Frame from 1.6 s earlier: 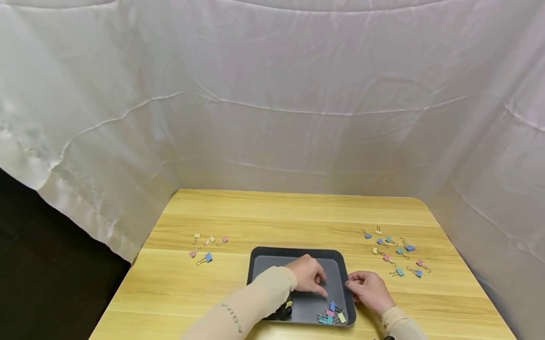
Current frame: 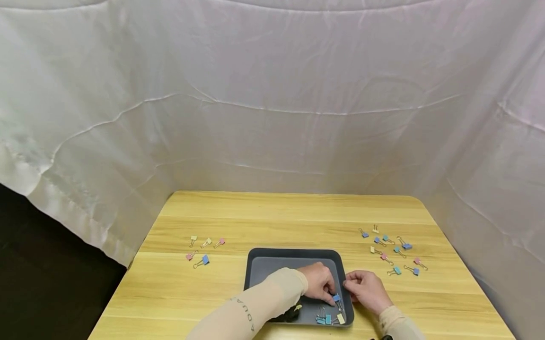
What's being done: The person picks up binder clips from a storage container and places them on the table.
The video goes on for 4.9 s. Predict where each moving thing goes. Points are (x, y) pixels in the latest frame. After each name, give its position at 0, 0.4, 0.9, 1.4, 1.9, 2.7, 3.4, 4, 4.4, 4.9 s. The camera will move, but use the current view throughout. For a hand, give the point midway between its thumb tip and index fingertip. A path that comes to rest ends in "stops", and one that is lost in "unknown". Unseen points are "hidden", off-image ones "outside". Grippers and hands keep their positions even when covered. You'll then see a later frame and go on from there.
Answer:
pink binder clip: hidden hidden (326, 286) (308, 268) (298, 254) (227, 248) hidden hidden (218, 256) (218, 256)
blue binder clip: (336, 297) (334, 288) (332, 287) (317, 277) stops
left hand: (335, 301) (330, 290) (325, 287) (310, 270) (299, 254) (233, 249) (223, 254) (269, 250) (299, 261) (317, 275)

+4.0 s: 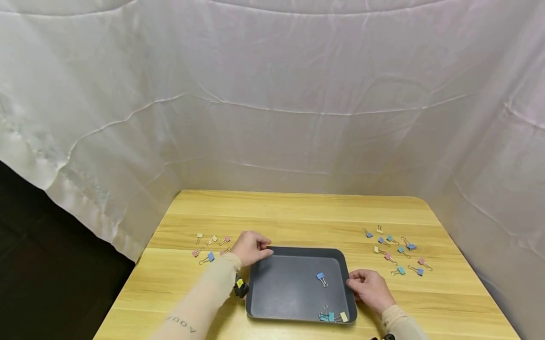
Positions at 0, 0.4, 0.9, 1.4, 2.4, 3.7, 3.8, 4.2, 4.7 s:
blue binder clip: (320, 276) (320, 276) (320, 276) (323, 277) (298, 253) (187, 263) (186, 264) (183, 264) hidden
left hand: (274, 248) (303, 259) (321, 273) (328, 278) (302, 256) (193, 264) (191, 265) (188, 263) (203, 250)

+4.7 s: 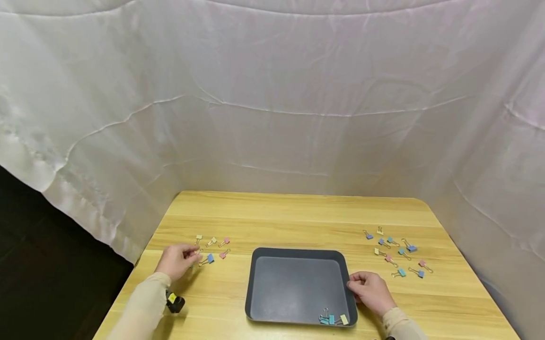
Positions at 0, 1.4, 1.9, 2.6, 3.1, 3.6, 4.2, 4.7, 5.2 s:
yellow binder clip: (344, 319) (344, 319) (344, 319) (345, 318) (340, 309) (326, 287) (324, 286) (304, 260) (250, 243)
left hand: (202, 252) (327, 282) (338, 304) (343, 318) (339, 309) (326, 289) (324, 289) (305, 263) (252, 247)

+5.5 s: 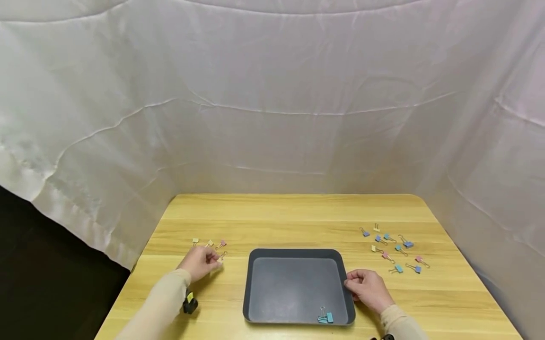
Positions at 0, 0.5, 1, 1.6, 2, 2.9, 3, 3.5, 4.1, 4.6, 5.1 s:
yellow binder clip: (220, 261) (203, 273) hidden hidden hidden (203, 275) stops
teal binder clip: (330, 317) (330, 317) (330, 317) (330, 317) (330, 317) (330, 317) (330, 317) (330, 317) (332, 309) (329, 295) (331, 294)
teal binder clip: (323, 319) (323, 319) (323, 319) (323, 319) (323, 319) (323, 319) (323, 319) (323, 319) (324, 315) (323, 301) (322, 299)
left hand: (221, 263) (205, 275) (208, 272) (245, 258) (271, 260) (326, 292) (329, 299) (332, 315) (331, 311) (327, 296) (330, 294)

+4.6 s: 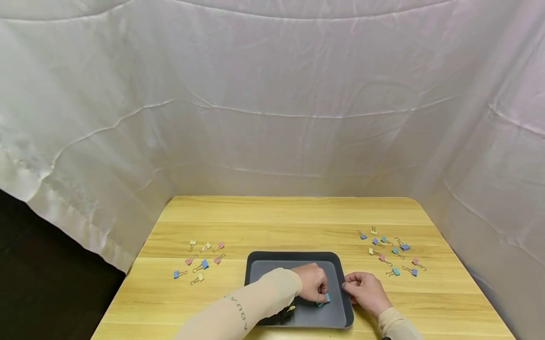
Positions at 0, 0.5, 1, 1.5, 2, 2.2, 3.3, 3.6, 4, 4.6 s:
teal binder clip: (327, 297) (329, 297) (319, 275) (285, 254) (250, 247) (239, 249) (220, 268) stops
left hand: (325, 298) (328, 297) (315, 277) (285, 256) (250, 251) (240, 254) (221, 272) (221, 273) (222, 270) (260, 260)

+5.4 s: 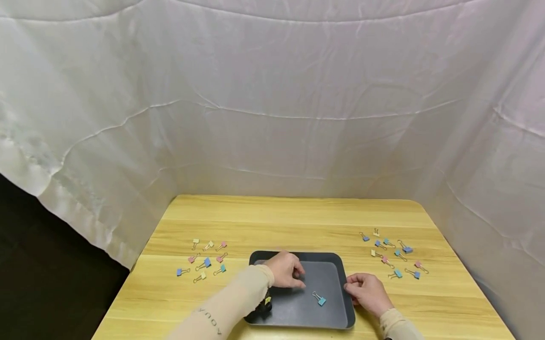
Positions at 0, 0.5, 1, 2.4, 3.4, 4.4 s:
teal binder clip: (321, 301) (321, 301) (324, 304) (288, 256) (201, 264) (184, 284)
left hand: (306, 282) (324, 304) (326, 307) (290, 260) (203, 266) (187, 286)

